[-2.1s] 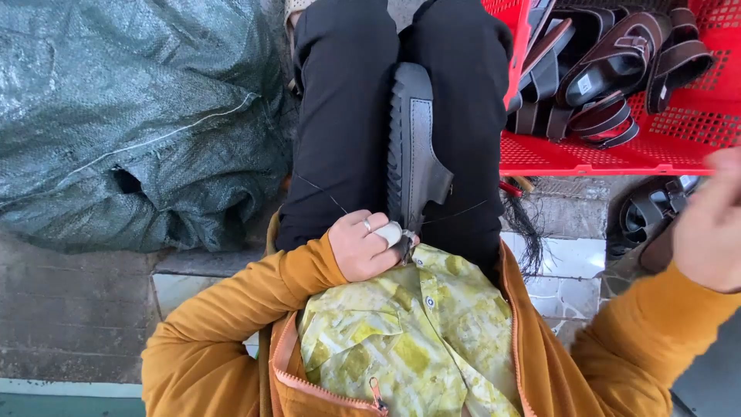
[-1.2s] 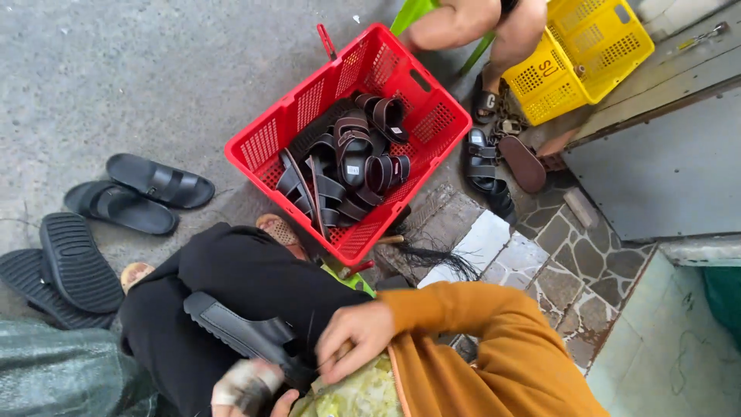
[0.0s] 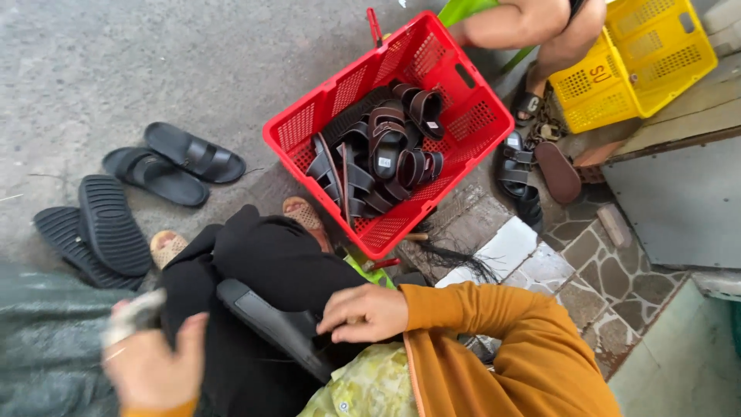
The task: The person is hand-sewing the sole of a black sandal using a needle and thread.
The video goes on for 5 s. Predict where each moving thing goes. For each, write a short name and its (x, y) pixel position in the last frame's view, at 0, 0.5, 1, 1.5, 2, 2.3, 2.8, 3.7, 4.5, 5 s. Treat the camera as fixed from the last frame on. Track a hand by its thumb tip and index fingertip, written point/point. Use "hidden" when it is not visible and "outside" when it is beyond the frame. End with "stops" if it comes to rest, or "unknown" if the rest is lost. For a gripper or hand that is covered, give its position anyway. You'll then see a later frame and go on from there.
black sandal: (276, 329) (279, 345) (278, 330) (266, 338) (267, 333) (267, 328) (276, 322) (280, 321) (282, 326) (273, 317)
wooden-handled sewing awl: (336, 329) (358, 352) (335, 351) (348, 345) (323, 343) (322, 341) (327, 343) hidden (429, 273) (349, 344)
black thread: hidden hidden hidden (204, 406) (202, 399) (205, 393) hidden hidden (343, 319) (293, 342)
left hand: (201, 318)/(151, 300) (277, 313)/(219, 298) (275, 320)/(242, 303) (306, 386)/(262, 355) (301, 386)/(254, 348) (303, 384)/(257, 345) (313, 387)/(273, 356) (325, 355)/(303, 342) (332, 376)/(297, 372) (239, 379)/(265, 375)
right hand: (332, 337)/(319, 330) (342, 360)/(320, 341) (327, 373)/(305, 335) (349, 354)/(329, 352) (323, 353)/(296, 358) (324, 348)/(294, 354) (329, 354)/(322, 343) (367, 328)/(334, 331) (421, 265)/(427, 259) (338, 351)/(318, 349)

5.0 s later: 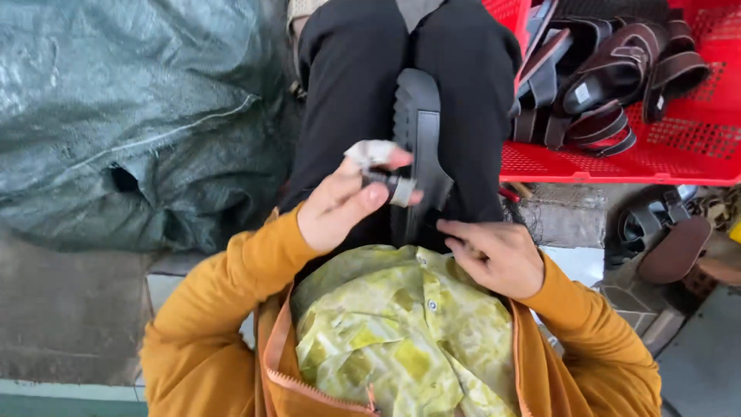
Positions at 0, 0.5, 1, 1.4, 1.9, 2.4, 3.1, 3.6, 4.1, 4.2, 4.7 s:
black sandal: (421, 156) (417, 152) (418, 153) (424, 150) (424, 149) (422, 150) (422, 148) (422, 152) (423, 150) (424, 150) (420, 141)
wooden-handled sewing awl: (472, 249) (457, 207) (461, 206) (431, 203) (434, 204) (458, 216) (474, 227) (466, 202) (466, 199) (445, 198) (442, 199)
black thread: (447, 205) (382, 178) (324, 136) (316, 137) (306, 184) (328, 190) (319, 189) (388, 168) (322, 135) (320, 139) (302, 176)
left hand: (386, 194)/(401, 209) (343, 107)/(346, 78) (414, 219)/(401, 149) (413, 226)/(406, 151) (398, 202)/(400, 189) (423, 237)/(422, 228) (399, 207)/(408, 214) (319, 76)/(315, 55) (423, 208)/(399, 158) (422, 207)/(404, 154) (398, 210)/(403, 199)
right hand: (452, 242)/(440, 225) (455, 220)/(430, 202) (455, 213)/(426, 196) (430, 213)/(425, 198) (431, 215)/(429, 195) (468, 221)/(462, 212) (458, 233)/(456, 191) (466, 203)/(436, 190) (462, 204)/(432, 190) (443, 204)/(427, 188) (433, 204)/(433, 185)

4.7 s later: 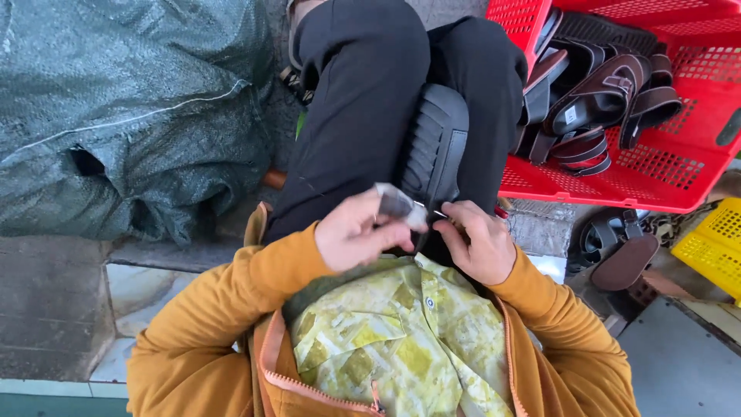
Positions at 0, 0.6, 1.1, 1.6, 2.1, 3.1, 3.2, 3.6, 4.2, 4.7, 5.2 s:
black sandal: (437, 160) (438, 161) (441, 167) (430, 167) (431, 153) (432, 172) (433, 173) (438, 162) (437, 148) (451, 171) (444, 164)
wooden-handled sewing awl: (449, 218) (462, 223) (474, 227) (679, 237) (487, 263) (475, 219) (476, 219) (439, 202) (471, 222) (502, 241) (497, 261)
black thread: (313, 188) (465, 222) (344, 199) (478, 213) (431, 192) (335, 148) (337, 148) (334, 150) hidden hidden hidden
left hand: (413, 231)/(418, 221) (440, 225)/(426, 210) (453, 248)/(435, 246) (416, 244)/(399, 242) (425, 198)/(423, 227) (433, 247)/(420, 146) (434, 245)/(422, 144) (430, 236)/(434, 143) (402, 203)/(387, 184) (448, 221)/(443, 215) (430, 236)/(432, 225)
right hand: (439, 222)/(443, 204) (525, 226)/(497, 200) (479, 235)/(476, 227) (738, 225)/outside (462, 260)/(448, 239) (465, 225)/(439, 200) (466, 225)/(439, 199) (441, 212)/(437, 192) (452, 221)/(461, 198) (489, 252)/(476, 237) (485, 261)/(482, 258)

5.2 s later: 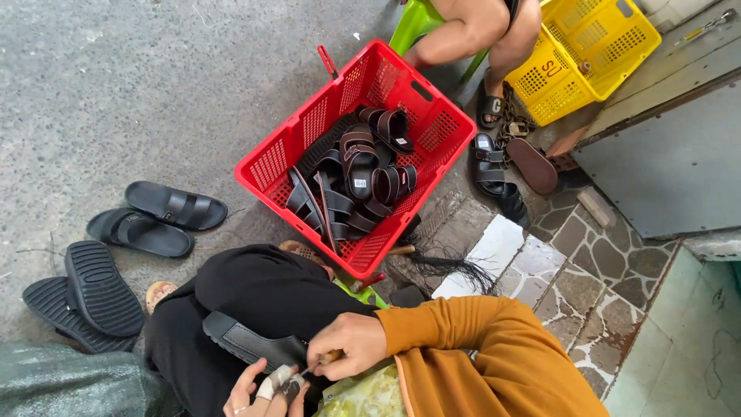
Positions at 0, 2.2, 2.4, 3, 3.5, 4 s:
wooden-handled sewing awl: (329, 357) (286, 338) (287, 336) (279, 354) (293, 336) (283, 348)
black thread: hidden hidden hidden hidden outside (185, 411)
right hand: (321, 368)/(315, 370) (291, 342)/(262, 360) (294, 342)/(266, 356) (284, 361)/(267, 354) (297, 346)/(275, 350) (293, 351)/(271, 345)

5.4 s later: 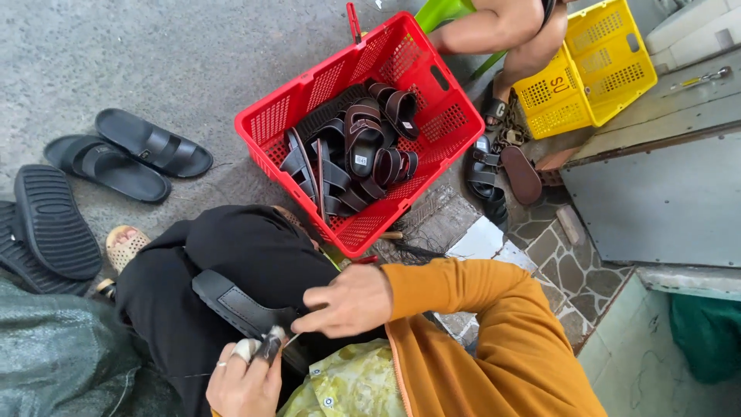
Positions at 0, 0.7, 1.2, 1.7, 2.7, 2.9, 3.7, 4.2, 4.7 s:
black sandal: (249, 313) (253, 311) (243, 318) (230, 322) (232, 310) (235, 312) (237, 306) (245, 310) (237, 310)
wooden-handled sewing awl: (303, 330) (371, 190) (296, 325) (280, 306) (281, 305) (284, 307) (291, 308) (295, 308) (301, 331)
black thread: hidden (313, 293) (214, 315) (125, 352) (153, 407) (153, 409) hidden hidden hidden
left hand: (283, 335)/(265, 353) (261, 351)/(222, 341) (139, 311)/(190, 329) (246, 346)/(202, 320) (252, 347)/(209, 333) (251, 354)/(211, 339) (256, 343)/(239, 331) (281, 333)/(267, 335) (276, 347)/(258, 352)
right hand: (316, 324)/(296, 325) (371, 200)/(378, 187) (294, 328)/(275, 333) (283, 314)/(251, 322) (284, 317)/(261, 319) (288, 311)/(258, 322) (289, 314)/(257, 317) (297, 319)/(271, 300) (293, 337)/(267, 332)

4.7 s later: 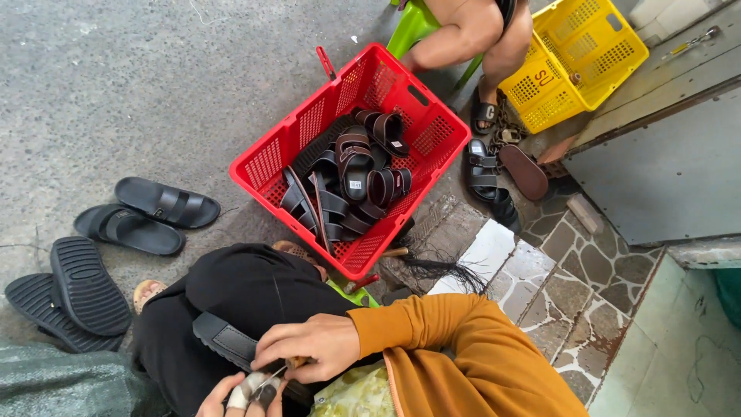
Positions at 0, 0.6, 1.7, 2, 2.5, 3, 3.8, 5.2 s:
black sandal: (237, 350) (254, 355) (240, 356) (239, 358) (230, 357) (228, 355) (212, 353) (237, 354)
wooden-handled sewing awl: (294, 363) (407, 177) (281, 328) (279, 335) (273, 332) (263, 347) hidden (286, 345)
left hand: (279, 382)/(261, 389) (286, 378)/(225, 361) (114, 369)/(118, 379) (170, 394)/(113, 397) (254, 379)/(195, 358) (245, 388)/(194, 372) (246, 365)/(228, 363) (242, 390)/(242, 388)
right hand: (287, 369)/(260, 367) (413, 159)/(400, 157) (286, 341)/(270, 336) (283, 346)/(256, 349) (277, 337)/(247, 354) (272, 351)/(252, 348) (290, 326)/(262, 336) (289, 352)/(256, 338)

